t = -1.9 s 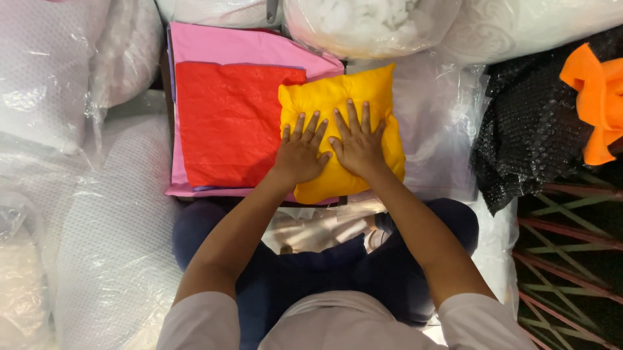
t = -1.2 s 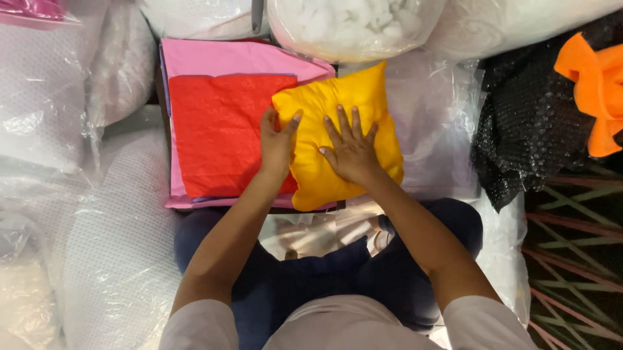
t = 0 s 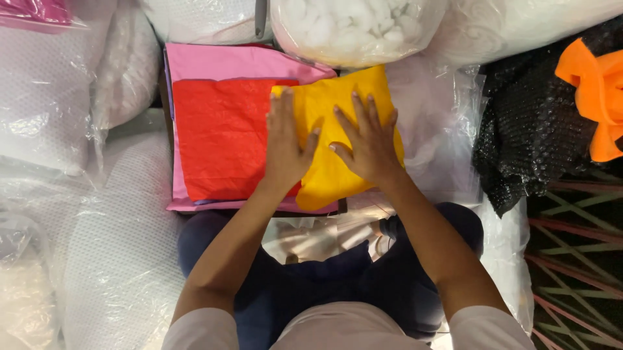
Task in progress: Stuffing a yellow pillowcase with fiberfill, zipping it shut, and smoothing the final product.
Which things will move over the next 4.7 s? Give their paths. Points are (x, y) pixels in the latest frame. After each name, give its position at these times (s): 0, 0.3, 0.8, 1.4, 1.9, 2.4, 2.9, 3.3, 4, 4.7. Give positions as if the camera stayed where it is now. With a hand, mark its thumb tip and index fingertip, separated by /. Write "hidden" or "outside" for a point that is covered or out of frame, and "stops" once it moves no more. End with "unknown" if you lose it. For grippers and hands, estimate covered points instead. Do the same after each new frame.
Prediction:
yellow pillow: (338, 137) (340, 137) (341, 137) (350, 141) (353, 140) (347, 142) (369, 153) (357, 137) (353, 144) (353, 146)
left hand: (316, 130)/(291, 93) (334, 157)/(320, 121) (338, 168)/(322, 127) (306, 106)/(273, 83) (311, 125)/(285, 114) (315, 125)/(306, 113) (354, 171)/(353, 134) (349, 170)/(344, 135) (319, 143)/(304, 115) (323, 133)/(304, 123)
right hand: (337, 143)/(339, 108) (329, 153)/(328, 121) (339, 127)/(343, 99) (337, 132)/(343, 103) (323, 142)/(326, 115) (340, 130)/(350, 104) (422, 99)/(413, 92) (408, 101)/(413, 81) (340, 138)/(347, 114) (330, 143)/(333, 115)

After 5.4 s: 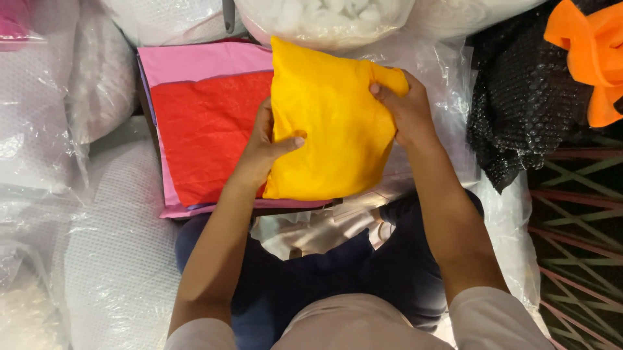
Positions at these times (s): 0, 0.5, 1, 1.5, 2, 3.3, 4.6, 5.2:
yellow pillow: (331, 124) (330, 139) (331, 147) (333, 144) (328, 145) (325, 143) (323, 127) (320, 125)
left hand: (303, 141)/(281, 91) (288, 119)/(278, 102) (267, 118)/(308, 111) (276, 103)/(258, 85) (317, 144)/(296, 115) (327, 202)/(322, 139) (315, 177)/(305, 141) (319, 176)/(307, 137)
right hand: (368, 87)/(384, 70) (382, 68)/(392, 63) (307, 144)/(320, 98) (288, 162)/(291, 122) (314, 142)/(315, 108) (326, 159)/(329, 129) (339, 144)/(342, 115) (332, 139)/(344, 107)

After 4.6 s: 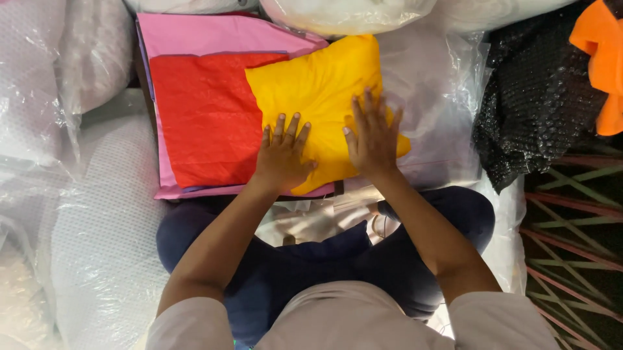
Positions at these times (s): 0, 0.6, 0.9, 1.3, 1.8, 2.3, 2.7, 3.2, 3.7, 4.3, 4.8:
yellow pillow: (328, 113) (325, 110) (327, 108) (329, 107) (329, 108) (339, 109) (331, 110) (329, 110) (350, 97) (337, 109) (336, 116)
left hand: (316, 164)/(307, 127) (320, 163)/(310, 122) (322, 119)/(317, 86) (311, 114)/(315, 88) (326, 132)/(321, 99) (328, 145)/(323, 114) (328, 145)/(324, 114) (322, 138)/(315, 102) (286, 108)/(305, 96) (309, 124)/(296, 83) (329, 140)/(326, 107)
right hand: (343, 131)/(348, 101) (335, 126)/(349, 93) (321, 138)/(330, 106) (300, 162)/(309, 125) (326, 111)/(327, 80) (315, 92)/(323, 57) (331, 89)/(346, 60) (368, 97)/(387, 83) (333, 147)/(316, 121) (339, 120)/(354, 87) (338, 113)/(344, 86)

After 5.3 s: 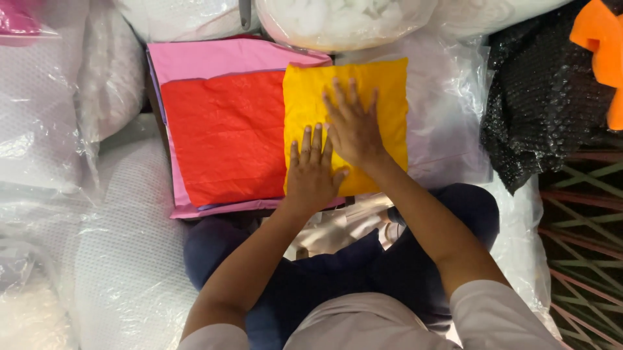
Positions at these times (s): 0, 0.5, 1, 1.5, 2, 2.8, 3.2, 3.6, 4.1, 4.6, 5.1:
yellow pillow: (346, 126) (348, 123) (356, 123) (357, 123) (354, 119) (358, 124) (355, 121) (359, 120) (359, 121) (352, 123) (351, 118)
left hand: (347, 169)/(331, 135) (350, 176)/(328, 141) (355, 177)/(339, 134) (354, 165)/(345, 130) (360, 158)/(356, 123) (353, 116)/(338, 81) (353, 120)/(337, 85) (358, 187)/(355, 148) (359, 185)/(354, 148) (359, 183)/(356, 145) (338, 140)/(339, 111)
right hand: (327, 121)/(327, 93) (309, 109)/(304, 89) (349, 143)/(346, 115) (358, 156)/(368, 125) (363, 151)/(371, 119) (351, 155)/(364, 125) (352, 149)/(364, 122) (354, 121)/(363, 88) (353, 119)/(363, 89) (351, 119)/(367, 92) (343, 156)/(356, 123)

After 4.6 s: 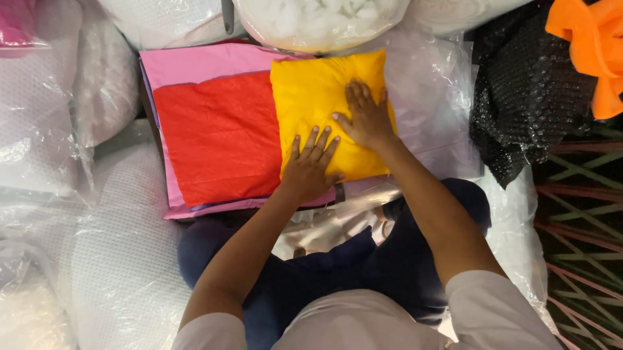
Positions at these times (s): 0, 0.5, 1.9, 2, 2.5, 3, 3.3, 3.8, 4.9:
yellow pillow: (333, 118) (330, 113) (346, 121) (341, 123) (321, 136) stops
left hand: (343, 176)/(337, 139) (318, 135)/(317, 107) (272, 133)/(237, 85) (277, 129)/(248, 95) (311, 144)/(302, 115) (299, 138)/(294, 111) (299, 138)/(297, 112) (295, 120)/(284, 97) (309, 157)/(310, 126)
right hand: (332, 114)/(348, 87) (325, 150)/(335, 118) (422, 121)/(429, 96) (410, 101)/(420, 83) (316, 152)/(323, 120) (314, 155)/(321, 124) (316, 142)/(320, 114) (308, 147)/(308, 122) (319, 148)/(320, 119)

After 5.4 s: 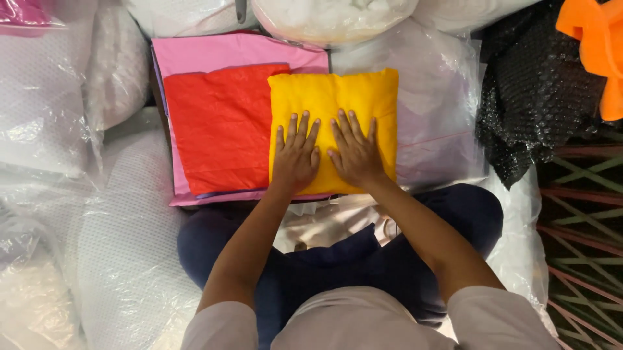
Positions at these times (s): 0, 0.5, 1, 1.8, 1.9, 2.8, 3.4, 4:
yellow pillow: (333, 131) (333, 130) (335, 136) (342, 124) (345, 117) (350, 124) (340, 124) (349, 101)
left hand: (315, 150)/(318, 120) (316, 143)/(311, 115) (292, 114)/(266, 107) (289, 111)/(278, 111) (284, 107)/(277, 110) (296, 106)/(276, 92) (315, 120)/(303, 93) (275, 124)/(276, 84)
right hand: (329, 149)/(331, 119) (345, 137)/(352, 108) (373, 122)/(397, 98) (319, 127)/(327, 96) (308, 140)/(310, 111) (341, 104)/(355, 80) (328, 138)/(339, 106) (337, 149)/(326, 136)

